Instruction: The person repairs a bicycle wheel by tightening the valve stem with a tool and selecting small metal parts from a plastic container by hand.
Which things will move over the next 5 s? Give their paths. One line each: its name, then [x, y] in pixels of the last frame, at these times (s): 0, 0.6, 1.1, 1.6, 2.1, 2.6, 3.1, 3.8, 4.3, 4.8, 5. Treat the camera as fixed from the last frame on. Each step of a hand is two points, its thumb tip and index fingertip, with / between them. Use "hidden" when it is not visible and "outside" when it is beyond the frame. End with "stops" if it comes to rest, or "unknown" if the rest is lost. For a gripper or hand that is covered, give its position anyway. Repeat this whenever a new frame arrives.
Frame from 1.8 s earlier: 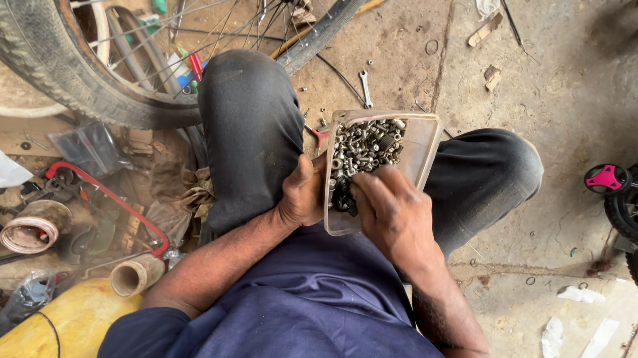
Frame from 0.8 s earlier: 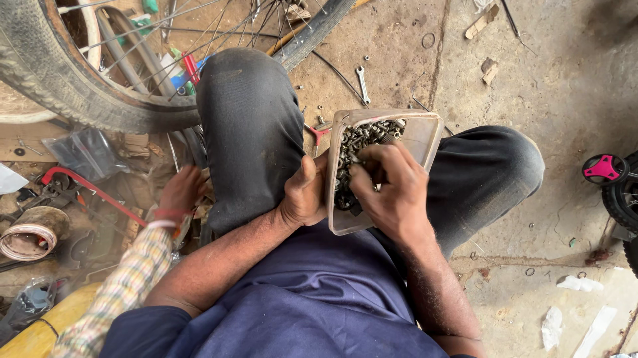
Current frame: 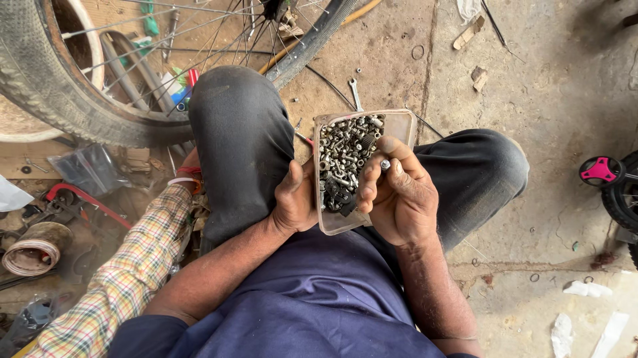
clear plastic container of nuts and bolts: [359, 167] [358, 166] [380, 121] [355, 104] [354, 111] [371, 114] stops
small metal bolt: [385, 164] [395, 160] hidden hidden hidden [423, 43] [383, 39] [379, 37] [379, 43] stops
left hand: [289, 164]/[344, 149] [293, 161]/[344, 146] [312, 105]/[329, 87] [338, 78]/[337, 89] [356, 90]/[340, 92] [418, 41]/[415, 45] [369, 36]/[366, 43] [376, 23]/[369, 48] [375, 50]/[378, 32] stops
right hand: [399, 167]/[384, 144] [411, 162]/[392, 153] [459, 81]/[451, 80] [372, 83]/[372, 86] [381, 78]/[381, 78] [424, 45]/[433, 34] [385, 49]/[400, 17] [380, 48]/[390, 30] [388, 47]/[397, 18] [391, 42]/[396, 17] [397, 39]/[400, 14]

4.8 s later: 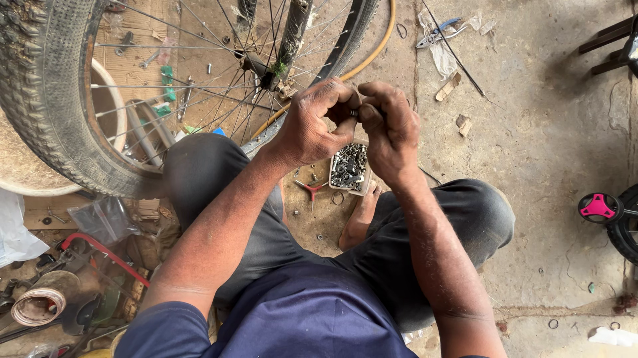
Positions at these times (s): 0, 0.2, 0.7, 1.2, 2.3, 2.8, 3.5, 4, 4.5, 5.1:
left hand: [351, 118]/[351, 107] [352, 118]/[354, 105] [359, 119]/[358, 108] [356, 118]/[357, 104] [358, 121]/[360, 108] [361, 121]/[360, 107] [347, 101]/[356, 106] [354, 116]/[353, 111] [354, 115]/[353, 107] [346, 117]/[351, 106]
right hand: [364, 108]/[366, 90] [369, 106]/[369, 88] [371, 109]/[373, 97] [367, 112]/[373, 93] [370, 107]/[374, 98] [374, 103]/[379, 84] [360, 116]/[367, 99] [356, 120]/[362, 101] [364, 118]/[366, 113] [367, 116]/[363, 108]

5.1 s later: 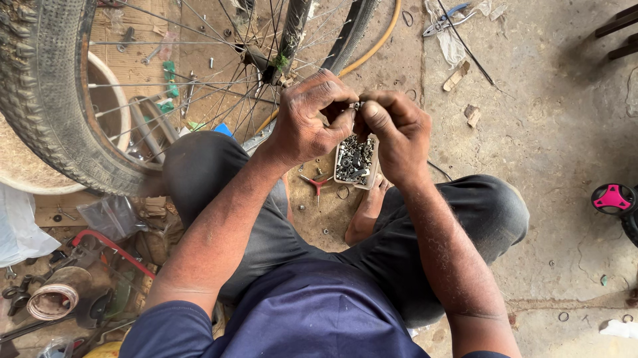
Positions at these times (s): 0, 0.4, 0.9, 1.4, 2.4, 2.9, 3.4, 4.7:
left hand: [347, 110]/[353, 98] [348, 112]/[356, 98] [348, 114]/[354, 99] [349, 114]/[354, 97] [349, 99]/[346, 100] [355, 93]/[357, 106] [351, 92]/[342, 103] [350, 91]/[346, 100]

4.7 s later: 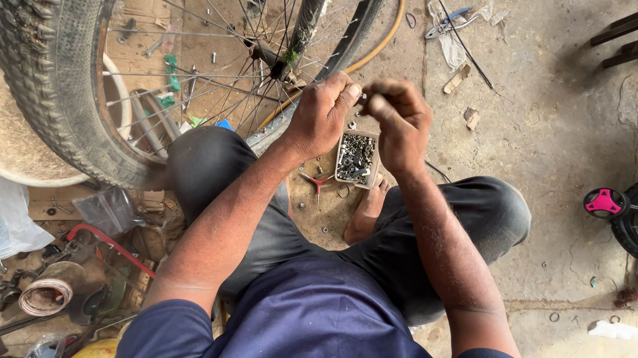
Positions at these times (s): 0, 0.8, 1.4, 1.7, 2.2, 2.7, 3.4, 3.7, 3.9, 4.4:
small metal bolt: [362, 95] [360, 103] [361, 102] [362, 102] hidden hidden hidden [350, 90] [350, 91] [353, 94]
small silver nut: hidden hidden hidden hidden hidden hidden [378, 81] [367, 93] [357, 96] [358, 97]
left hand: [355, 87]/[351, 97] [356, 91]/[351, 103] [355, 87]/[348, 101] [357, 88]/[346, 100] [355, 84]/[350, 98] [327, 83]/[334, 107] [334, 76]/[335, 92] [341, 82]/[340, 91] [342, 84]/[340, 91] [347, 88]/[342, 93]
right hand: [377, 100]/[372, 94] [360, 107]/[361, 101] [369, 95]/[367, 95] [365, 101]/[368, 101] [338, 101]/[338, 98] [296, 126]/[296, 117] [385, 82]/[374, 78] [377, 96]/[370, 84] [368, 100]/[361, 87] [364, 104]/[361, 89]

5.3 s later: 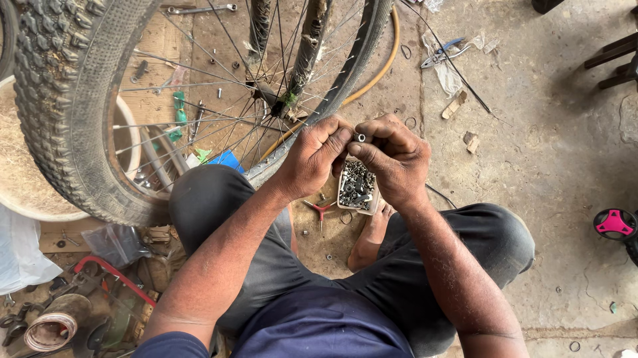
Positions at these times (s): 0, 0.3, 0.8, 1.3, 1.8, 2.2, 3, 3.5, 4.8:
small silver nut: [361, 137] [373, 129] [362, 136] [356, 134] hidden hidden hidden hidden hidden
left hand: [348, 130]/[354, 143] [337, 122]/[340, 134] [346, 127]/[344, 132] [345, 128]/[341, 130] [347, 130]/[343, 134] [350, 133]/[344, 134] [348, 130]/[344, 133] [345, 129]/[344, 129] [338, 118]/[338, 124]
right hand: [355, 149]/[360, 135] [370, 140]/[374, 124] [355, 142]/[357, 130] [352, 141]/[353, 127] [360, 141]/[359, 134] [365, 131]/[365, 108] [360, 123]/[351, 110] [361, 126]/[353, 113] [325, 156]/[329, 158]

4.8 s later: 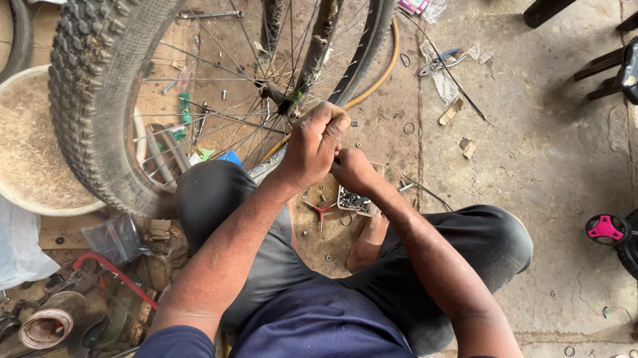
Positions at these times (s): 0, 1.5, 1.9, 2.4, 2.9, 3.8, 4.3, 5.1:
left hand: [346, 119]/[345, 125] [341, 118]/[333, 124] [340, 118]/[332, 125] [341, 117]/[337, 122] [345, 125]/[353, 123] [351, 135]/[355, 126] [347, 136]/[347, 129] [344, 130]/[352, 140]
right hand: [329, 159]/[332, 161] [355, 129]/[355, 128] [361, 128]/[354, 123] [355, 127]/[352, 123] [356, 137]/[360, 125] [362, 145]/[368, 130] [355, 145]/[355, 131] [344, 135]/[351, 123]

